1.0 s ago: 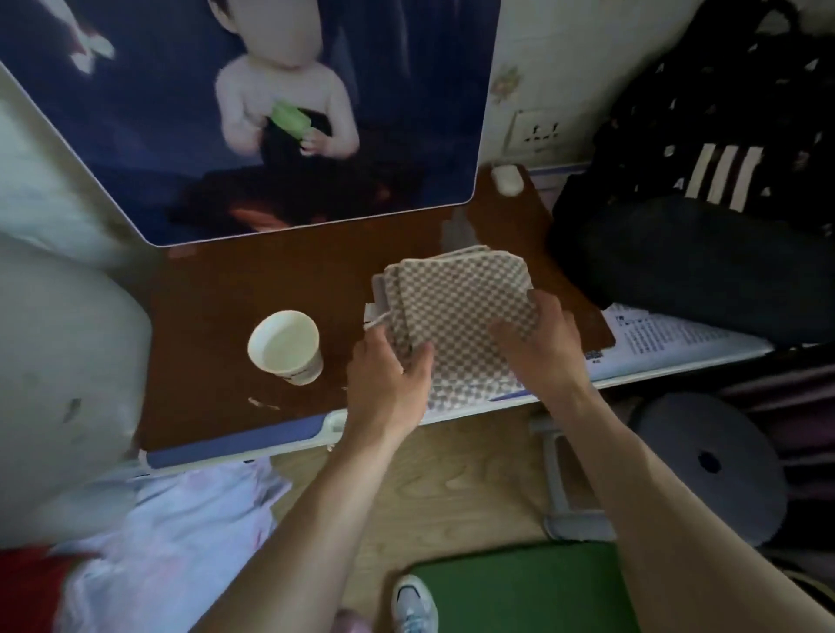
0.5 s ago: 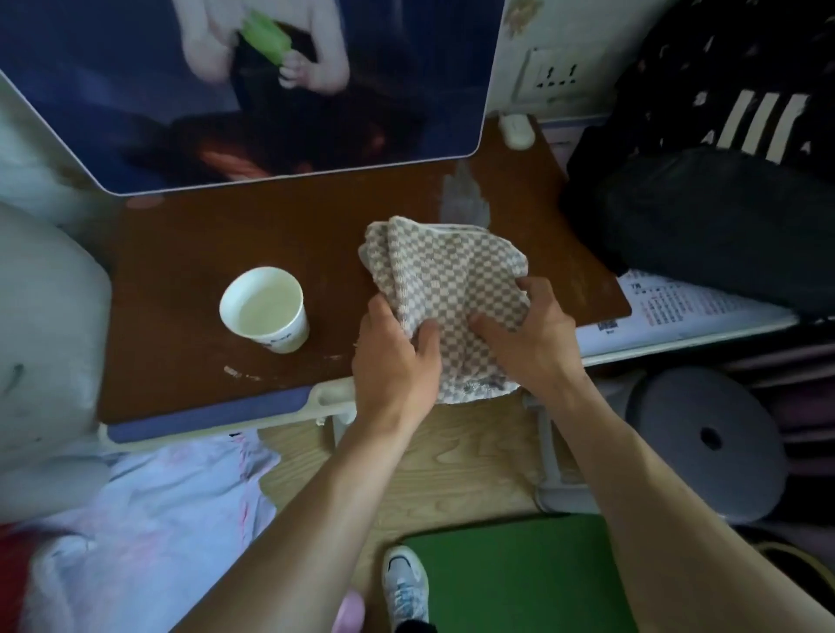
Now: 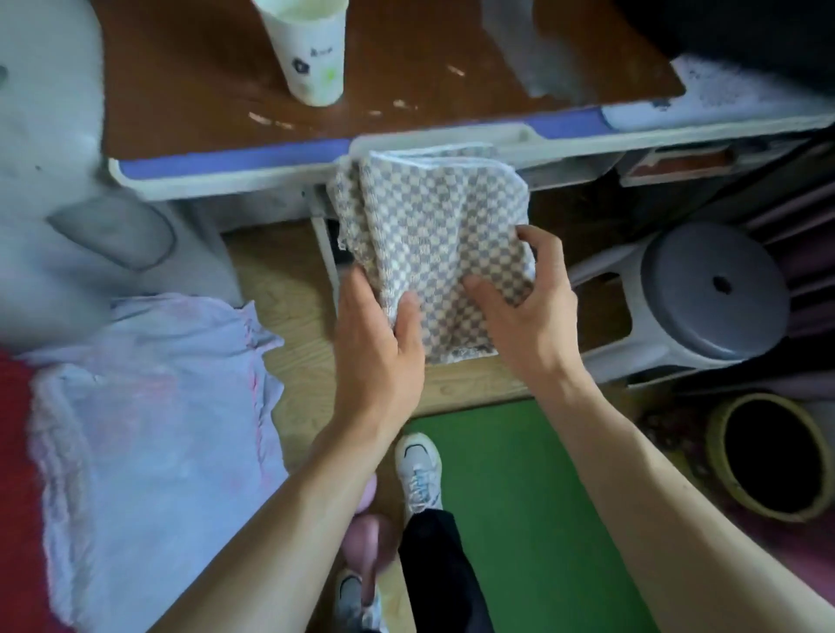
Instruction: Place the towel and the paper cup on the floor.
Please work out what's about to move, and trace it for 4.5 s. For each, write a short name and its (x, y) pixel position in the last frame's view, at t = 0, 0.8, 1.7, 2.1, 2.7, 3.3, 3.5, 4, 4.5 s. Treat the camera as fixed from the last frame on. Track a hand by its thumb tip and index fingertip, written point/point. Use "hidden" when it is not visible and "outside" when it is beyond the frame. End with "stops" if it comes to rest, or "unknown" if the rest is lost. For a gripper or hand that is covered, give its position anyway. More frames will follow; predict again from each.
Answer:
folded checkered towel: (437, 252) (400, 389) (373, 370) (379, 361) stops
white paper cup: (308, 46) (308, 46) (308, 46) (308, 46) (308, 46) (308, 46) (308, 46) (357, 15) (523, 132)
left hand: (407, 288)/(385, 269) (382, 409)/(376, 402) (363, 380)/(347, 366) (358, 372)/(344, 354) (326, 331)/(325, 286) (268, 52)/outside (319, 58)/outside (365, 45)/outside (533, 167)/(506, 83)
right hand: (474, 274)/(516, 229) (424, 403)/(432, 377) (392, 369)/(400, 353) (397, 360)/(398, 347) (434, 274)/(410, 217) (378, 62)/outside (331, 66)/outside (371, 57)/outside (524, 167)/(550, 102)

